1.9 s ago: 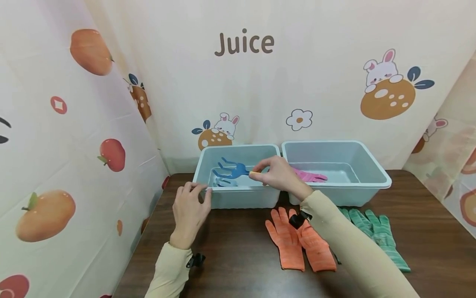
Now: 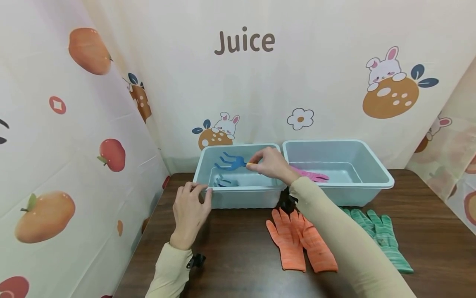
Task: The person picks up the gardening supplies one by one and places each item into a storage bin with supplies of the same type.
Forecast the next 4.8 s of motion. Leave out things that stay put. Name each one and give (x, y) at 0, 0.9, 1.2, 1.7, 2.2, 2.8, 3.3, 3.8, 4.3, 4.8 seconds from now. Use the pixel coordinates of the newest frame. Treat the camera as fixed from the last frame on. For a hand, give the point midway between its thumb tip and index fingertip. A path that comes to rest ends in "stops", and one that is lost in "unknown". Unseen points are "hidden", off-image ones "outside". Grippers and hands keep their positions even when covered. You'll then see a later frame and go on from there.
blue hand rake with wooden handle: (240, 163) (239, 166) (232, 184) stops
right hand: (248, 167) (247, 170) (247, 168) (250, 170) (254, 169) (259, 170) (267, 175) (276, 185) (283, 191) (288, 201)

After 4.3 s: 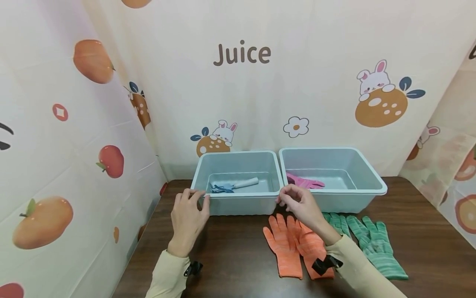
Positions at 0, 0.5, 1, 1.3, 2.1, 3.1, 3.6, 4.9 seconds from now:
left hand: (206, 196) (207, 196) (207, 198) (207, 198) (217, 196) (232, 200) (237, 199) (250, 197)
right hand: (280, 198) (285, 207) (298, 208) (307, 208) (318, 210) (327, 218) (332, 222) (344, 231)

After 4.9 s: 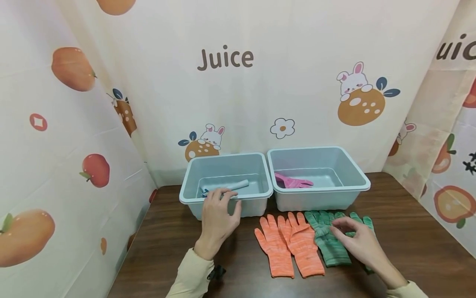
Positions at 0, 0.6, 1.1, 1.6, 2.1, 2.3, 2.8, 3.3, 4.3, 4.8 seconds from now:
green gardening glove: (364, 225) (364, 225) (364, 225) (364, 225) (364, 225) (364, 225) (364, 225) (364, 225) (364, 225) (352, 232)
left hand: (239, 199) (246, 200) (256, 199) (264, 200) (269, 199) (271, 198) (277, 197) (283, 194) (288, 195) (287, 195)
right hand: (332, 228) (337, 229) (339, 232) (341, 233) (344, 234) (346, 232) (350, 232) (353, 234) (355, 239) (356, 239)

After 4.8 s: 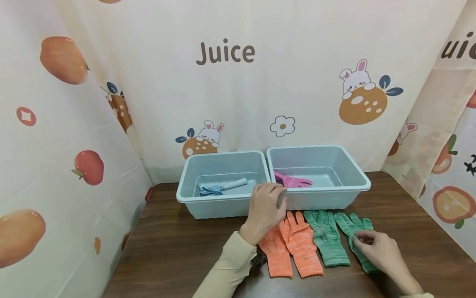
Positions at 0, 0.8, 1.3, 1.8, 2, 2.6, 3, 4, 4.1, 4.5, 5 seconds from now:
green gardening glove: (360, 238) (365, 243) (368, 243) (371, 243) (372, 241) (373, 233) (374, 227) (369, 205) (369, 202) (367, 193) (363, 181)
right hand: (355, 239) (361, 240) (366, 238) (371, 235) (372, 234) (378, 227) (379, 223) (377, 206) (376, 203) (373, 193) (370, 181)

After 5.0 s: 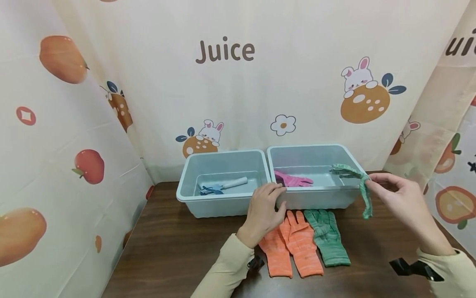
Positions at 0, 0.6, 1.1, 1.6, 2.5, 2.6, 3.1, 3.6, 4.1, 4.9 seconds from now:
green gardening glove: (363, 181) (359, 173) (352, 169) (345, 164) (334, 162) (331, 161) (323, 160) (320, 164) (311, 163) (301, 173)
right hand: (371, 181) (367, 172) (360, 168) (351, 161) (337, 157) (334, 156) (324, 154) (321, 159) (319, 158) (323, 161)

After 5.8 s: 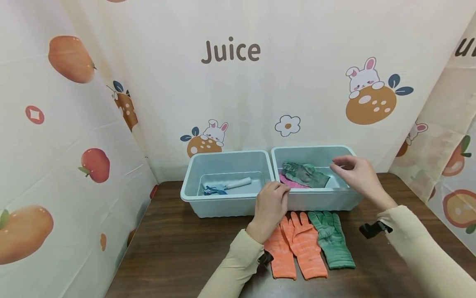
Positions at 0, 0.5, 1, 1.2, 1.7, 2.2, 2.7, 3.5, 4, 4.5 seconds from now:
right hand: (334, 165) (338, 169) (341, 174) (343, 175) (346, 179) (346, 190) (340, 203) (332, 218) (328, 225) (327, 230)

